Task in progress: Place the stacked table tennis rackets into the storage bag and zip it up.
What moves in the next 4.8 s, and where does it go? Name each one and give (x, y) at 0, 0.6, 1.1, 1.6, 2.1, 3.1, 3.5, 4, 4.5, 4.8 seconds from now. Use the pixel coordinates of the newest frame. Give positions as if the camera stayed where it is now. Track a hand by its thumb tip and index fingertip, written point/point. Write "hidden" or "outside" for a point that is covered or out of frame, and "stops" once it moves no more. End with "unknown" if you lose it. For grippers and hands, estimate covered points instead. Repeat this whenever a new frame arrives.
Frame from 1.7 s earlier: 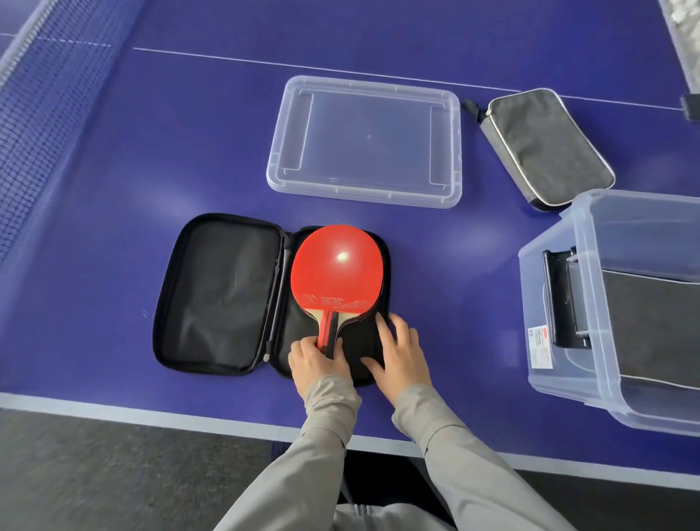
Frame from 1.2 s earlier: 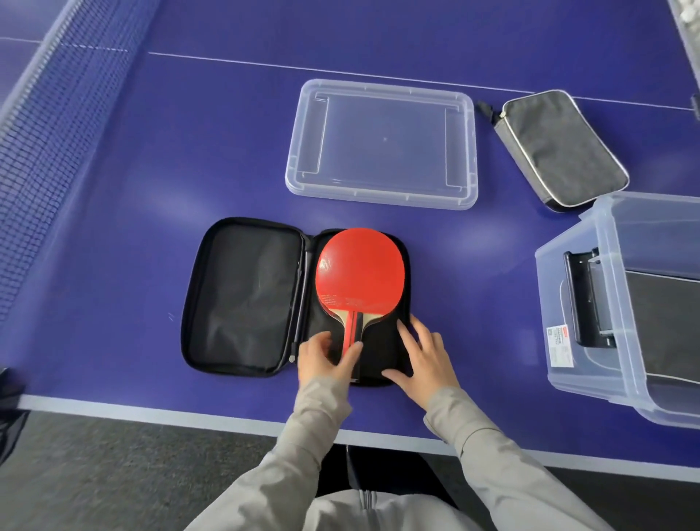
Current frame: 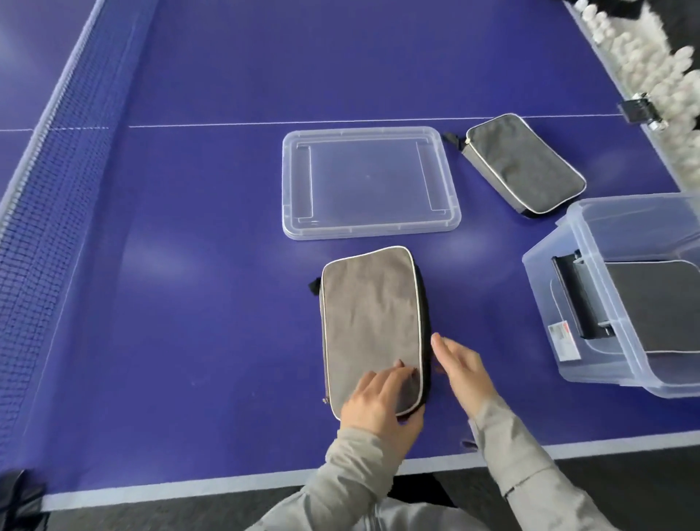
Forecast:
gray zippered racket bag: (372, 328) (376, 338) (385, 341) (395, 341) (382, 301) (351, 303) (351, 318) (371, 326) (358, 341) (352, 344)
left hand: (425, 425)/(416, 381) (347, 324)/(318, 322) (367, 327)/(341, 332) (378, 330)/(360, 330) (372, 298)/(349, 309) (338, 305)/(318, 319) (332, 322)/(315, 327) (347, 340)/(328, 306) (339, 360)/(331, 307) (334, 354)/(324, 314)
right hand: (424, 339)/(418, 355) (423, 354)/(428, 345) (437, 357)/(437, 345) (456, 356)/(469, 345) (400, 384)/(434, 383) (439, 359)/(450, 366) (458, 324)/(463, 328) (446, 297)/(443, 295) (441, 266)/(443, 266) (388, 279)/(387, 281)

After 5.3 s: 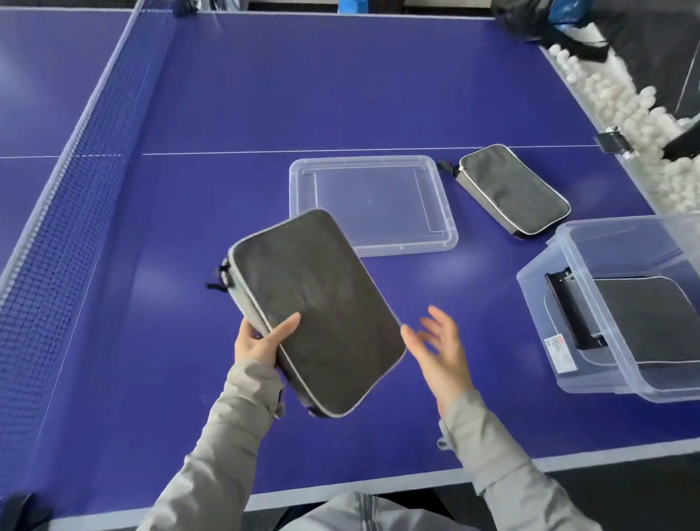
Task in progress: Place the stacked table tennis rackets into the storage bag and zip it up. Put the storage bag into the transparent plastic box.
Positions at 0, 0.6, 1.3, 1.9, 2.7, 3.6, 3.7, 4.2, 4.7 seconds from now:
gray zippered racket bag: (315, 310) (332, 308) (568, 421) outside outside (648, 311) (649, 311) (664, 309) outside
left hand: (302, 319)/(281, 310) (308, 338)/(311, 326) (484, 424)/(439, 353) (633, 409)/(597, 353) (658, 306)/(607, 273) (613, 326)/(569, 303) (614, 327)/(569, 303) (632, 304)/(577, 300) (690, 311)/(637, 283)
right hand: (401, 328)/(424, 307) (394, 338)/(412, 329) (697, 450)/(677, 411) outside outside outside outside outside outside

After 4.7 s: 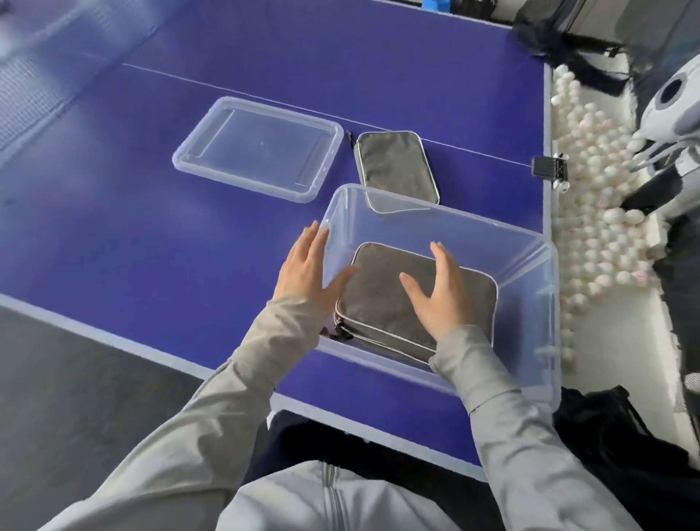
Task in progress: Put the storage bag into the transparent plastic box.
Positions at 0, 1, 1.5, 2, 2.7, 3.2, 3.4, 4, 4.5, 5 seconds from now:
left hand: (352, 263)/(322, 224) outside outside outside outside outside outside outside outside outside
right hand: (403, 275)/(432, 244) (132, 464)/(139, 434) (29, 454)/(39, 429) outside outside outside outside outside outside outside

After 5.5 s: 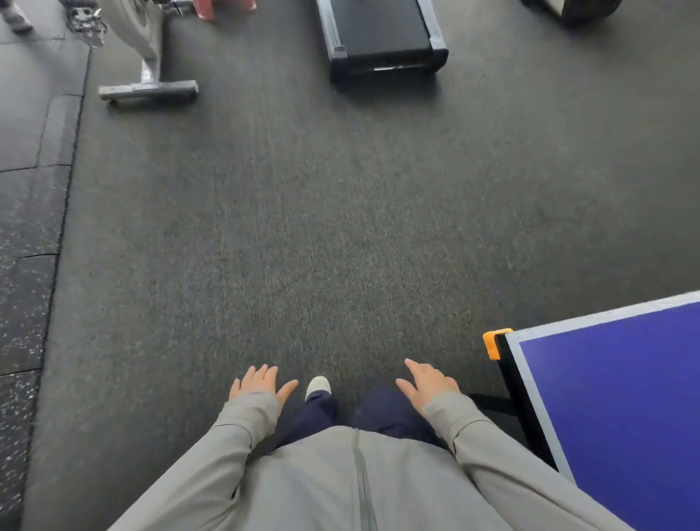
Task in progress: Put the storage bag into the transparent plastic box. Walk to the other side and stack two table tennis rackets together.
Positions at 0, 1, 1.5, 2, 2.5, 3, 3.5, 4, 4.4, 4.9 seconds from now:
left hand: (294, 377)/(273, 362) (467, 171)/(458, 165) (560, 134)/(556, 132) (695, 170)/(694, 169) outside outside outside outside outside outside
right hand: (398, 377)/(407, 356) (513, 226)/(525, 232) (586, 185)/(594, 201) outside outside outside outside outside outside outside

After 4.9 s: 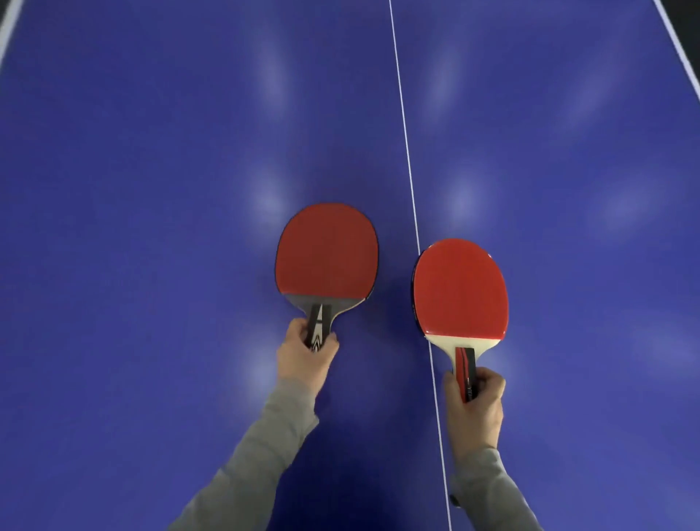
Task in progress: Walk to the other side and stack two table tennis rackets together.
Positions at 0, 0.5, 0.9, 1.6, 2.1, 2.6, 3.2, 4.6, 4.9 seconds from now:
red racket with pale wood neck and red-black handle: (460, 299) (376, 366) (339, 370) (337, 374) (335, 378) (555, 451) outside outside outside
dark red racket with gray neck and black handle: (326, 261) (311, 379) (308, 422) hidden hidden hidden hidden hidden hidden
left hand: (332, 335)/(320, 334) (358, 470)/(350, 449) (347, 471)/(350, 449) (341, 441)/(353, 447) (349, 461)/(337, 461) outside outside outside outside
right hand: (448, 372)/(468, 374) (379, 444)/(400, 439) (341, 451)/(362, 442) (364, 464)/(372, 446) (409, 529)/(418, 465) outside outside outside outside

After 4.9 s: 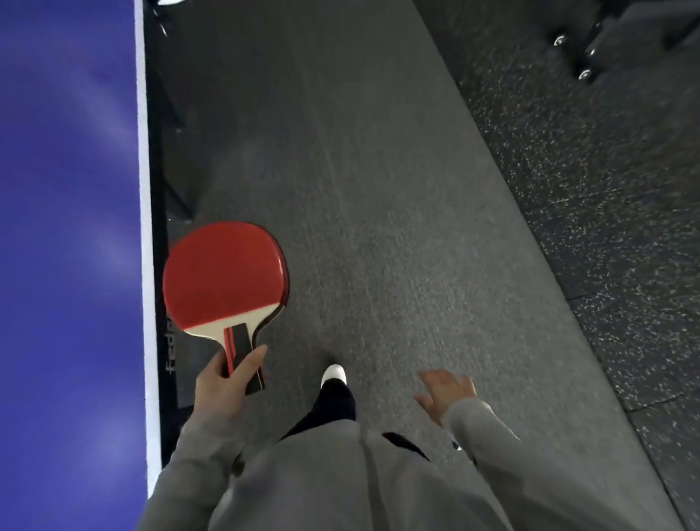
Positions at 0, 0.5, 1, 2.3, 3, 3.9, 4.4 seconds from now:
red racket with pale wood neck and red-black handle: (225, 282) (310, 96) (246, 15) outside outside outside outside
left hand: (261, 348)/(256, 352) (335, 165)/(327, 170) (288, 69)/(283, 83) outside outside outside outside
right hand: (415, 393)/(419, 368) (419, 217)/(418, 203) (372, 107)/(369, 101) outside outside outside outside

